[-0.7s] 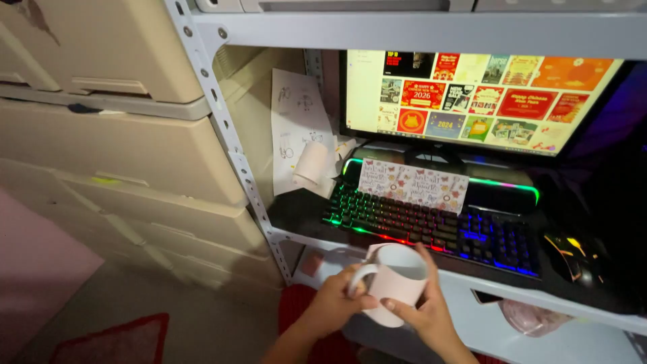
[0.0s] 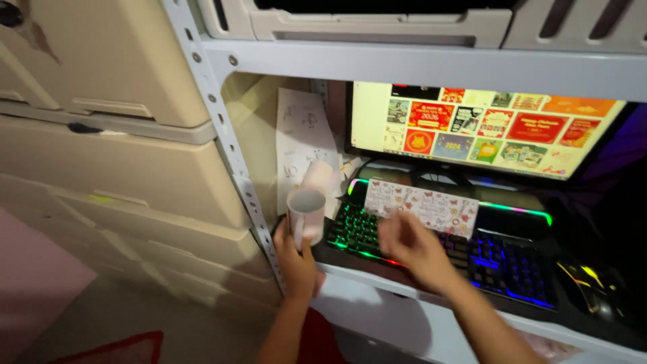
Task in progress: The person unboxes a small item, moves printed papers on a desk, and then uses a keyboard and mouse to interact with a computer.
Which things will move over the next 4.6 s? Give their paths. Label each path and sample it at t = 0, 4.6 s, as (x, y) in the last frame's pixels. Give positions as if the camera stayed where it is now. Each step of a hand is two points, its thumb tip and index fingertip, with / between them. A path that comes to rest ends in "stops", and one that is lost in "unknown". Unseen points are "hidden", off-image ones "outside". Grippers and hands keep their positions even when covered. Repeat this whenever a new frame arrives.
white scrap paper sheets with drawings: (306, 147) (626, 353)
left hand: (308, 239)/(292, 222) (344, 117)/(342, 110)
right hand: (387, 245)/(385, 218) outside

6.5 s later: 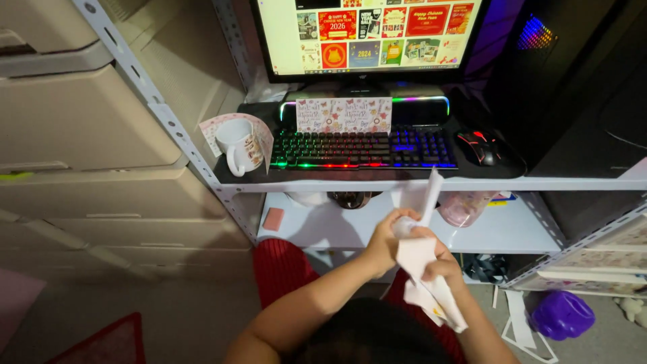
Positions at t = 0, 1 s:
white scrap paper sheets with drawings: (423, 258) (435, 212)
left hand: (423, 237)/(416, 214) (407, 240)/(423, 215)
right hand: (429, 277)/(415, 234) (424, 231)/(435, 212)

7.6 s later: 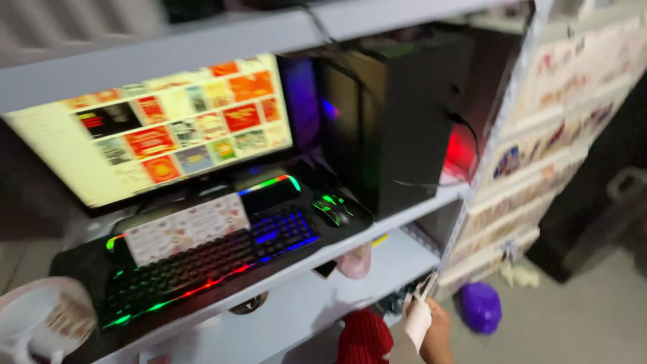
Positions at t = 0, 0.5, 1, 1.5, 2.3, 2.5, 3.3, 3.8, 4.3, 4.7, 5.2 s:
white scrap paper sheets with drawings: hidden hidden outside (299, 351) outside (310, 362) (310, 344) (238, 333) outside (7, 220) outside
bunch of white paper strips: (420, 313) (389, 301) (366, 291) (332, 337) (346, 347) (348, 327) (349, 323) (300, 302) hidden hidden hidden
black LED computer mouse: (333, 209) (333, 209) (333, 209) (333, 209) (333, 209) (333, 209) (333, 209) (333, 209) (388, 233) stops
right hand: (413, 308)/(410, 302) (404, 302)/(398, 286) (378, 293)/(373, 272) (318, 322)/(316, 317) (345, 331)/(347, 321) (327, 346)/(326, 329) outside/(347, 360) (297, 319)/(283, 277) (372, 243)/(378, 225) (377, 243)/(383, 219) (374, 242)/(375, 218)

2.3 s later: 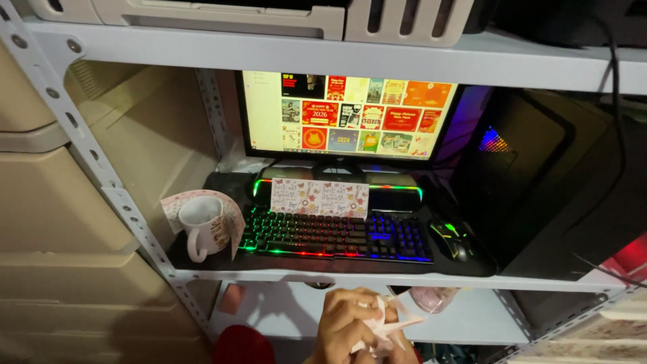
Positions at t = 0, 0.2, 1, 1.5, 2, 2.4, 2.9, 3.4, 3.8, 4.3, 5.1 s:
white scrap paper sheets with drawings: (374, 326) (368, 322) (360, 310) (314, 277) (131, 123) (142, 141) (141, 169) stops
bunch of white paper strips: (392, 322) (393, 304) (390, 303) (346, 275) hidden hidden hidden hidden hidden hidden hidden
black LED computer mouse: (451, 240) (451, 240) (451, 240) (451, 240) (423, 228) (423, 225) (420, 224) (423, 221) (424, 224) stops
left hand: (379, 340)/(369, 341) (377, 333)/(359, 297) (370, 317)/(348, 338) (334, 288)/(317, 292) (194, 144)/(180, 127) (205, 170)/(190, 155) (206, 174)/(204, 151) (276, 234)/(241, 201) (249, 222)/(226, 207) (252, 224)/(234, 214) (250, 225)/(236, 218)
right hand: (388, 309)/(389, 300) (365, 322)/(364, 307) (387, 360)/(378, 341) (341, 291)/(326, 251) (417, 231)/(425, 215) (418, 234)/(427, 212) (415, 232)/(419, 210) (417, 231)/(423, 210) (418, 233)/(425, 213) stops

